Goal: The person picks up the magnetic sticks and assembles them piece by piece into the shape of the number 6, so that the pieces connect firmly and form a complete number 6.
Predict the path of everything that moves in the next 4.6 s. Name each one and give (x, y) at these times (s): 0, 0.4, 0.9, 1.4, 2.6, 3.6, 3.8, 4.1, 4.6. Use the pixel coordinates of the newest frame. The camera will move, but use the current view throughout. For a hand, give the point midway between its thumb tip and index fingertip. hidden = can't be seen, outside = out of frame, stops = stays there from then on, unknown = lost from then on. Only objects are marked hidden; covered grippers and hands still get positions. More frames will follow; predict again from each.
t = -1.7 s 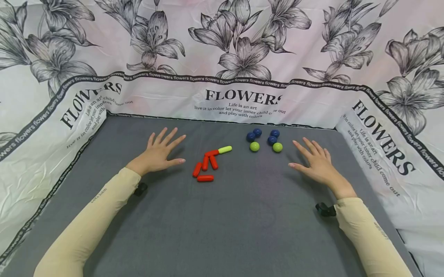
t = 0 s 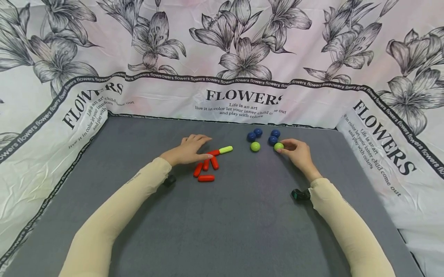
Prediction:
green magnetic ball: (279, 147) (281, 147) (280, 148) (274, 153) (261, 159) (257, 173) stops
green magnetic stick: (225, 149) (225, 149) (226, 149) (227, 149) (236, 156) (244, 173) stops
left hand: (216, 147) (225, 146) (231, 150) (231, 151) (238, 157) (246, 174) (246, 175) (247, 175) (251, 158)
right hand: (282, 146) (284, 145) (283, 147) (277, 152) (264, 159) (260, 173) stops

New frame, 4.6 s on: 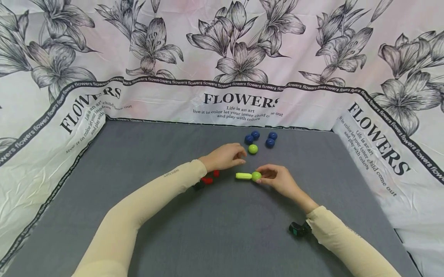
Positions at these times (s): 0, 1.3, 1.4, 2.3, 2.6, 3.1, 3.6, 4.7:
green magnetic ball: (257, 177) (256, 176) (256, 176) (256, 175) (257, 173) (257, 171) (256, 168) (255, 162)
green magnetic stick: (243, 176) (243, 175) (243, 175) (243, 174) (244, 171) (244, 168) (244, 168) (243, 162)
green magnetic ball: (253, 149) (253, 148) (253, 148) (239, 154) (233, 160) (232, 166) (231, 167) (232, 161)
left hand: (249, 160) (258, 149) (258, 149) (244, 155) (236, 161) (235, 167) (236, 166) (236, 161)
right hand: (259, 176) (259, 175) (259, 175) (259, 174) (259, 172) (260, 170) (259, 167) (258, 160)

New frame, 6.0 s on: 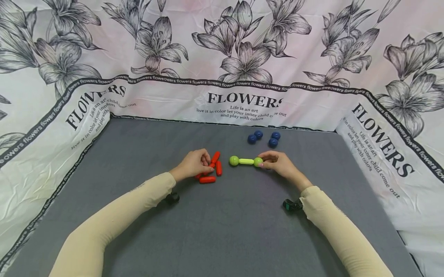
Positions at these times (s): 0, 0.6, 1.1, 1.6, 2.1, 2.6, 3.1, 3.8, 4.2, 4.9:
red magnetic stick: (208, 170) (206, 167) (208, 163) (234, 170) (239, 172) (232, 171) stops
left hand: (215, 166) (213, 161) (216, 159) (239, 166) (243, 167) (236, 167) (236, 168) stops

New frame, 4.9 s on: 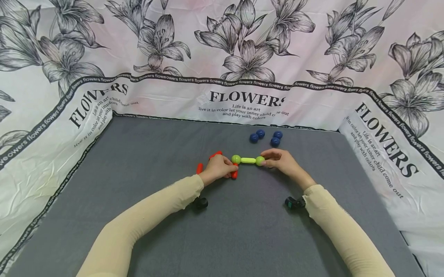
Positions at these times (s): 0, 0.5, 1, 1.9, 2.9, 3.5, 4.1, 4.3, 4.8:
blue magnetic ball: (275, 142) (275, 142) (275, 141) (274, 142) (252, 165) (236, 183) stops
right hand: (265, 158) (279, 141) (279, 140) (277, 140) (256, 163) (239, 181) stops

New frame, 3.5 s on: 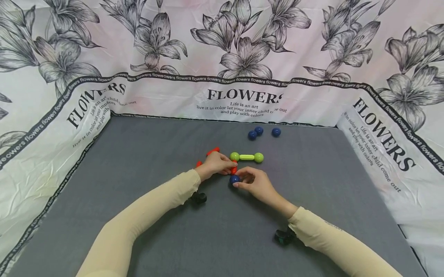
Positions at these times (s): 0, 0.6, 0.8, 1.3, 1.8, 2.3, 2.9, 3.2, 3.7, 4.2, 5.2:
red magnetic stick: (199, 165) (199, 165) (199, 165) (199, 165) (199, 165) (199, 165) (198, 169) (199, 169) (197, 166) (210, 171) (231, 191)
left hand: (239, 165) (239, 165) (239, 166) (239, 165) (234, 163) (207, 160) (204, 165) (205, 165) (203, 162) (215, 168) (235, 189)

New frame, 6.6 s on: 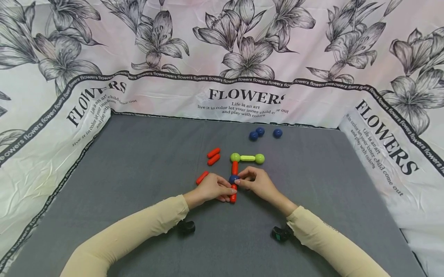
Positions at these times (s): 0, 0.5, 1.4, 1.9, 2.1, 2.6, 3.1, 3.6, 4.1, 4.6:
blue magnetic ball: (277, 133) (277, 133) (277, 133) (277, 133) (277, 133) (277, 133) (277, 133) (273, 131) (260, 146) (246, 177)
right hand: (240, 179) (243, 178) (283, 131) (282, 129) (281, 130) (281, 130) (281, 130) (276, 129) (263, 145) (249, 175)

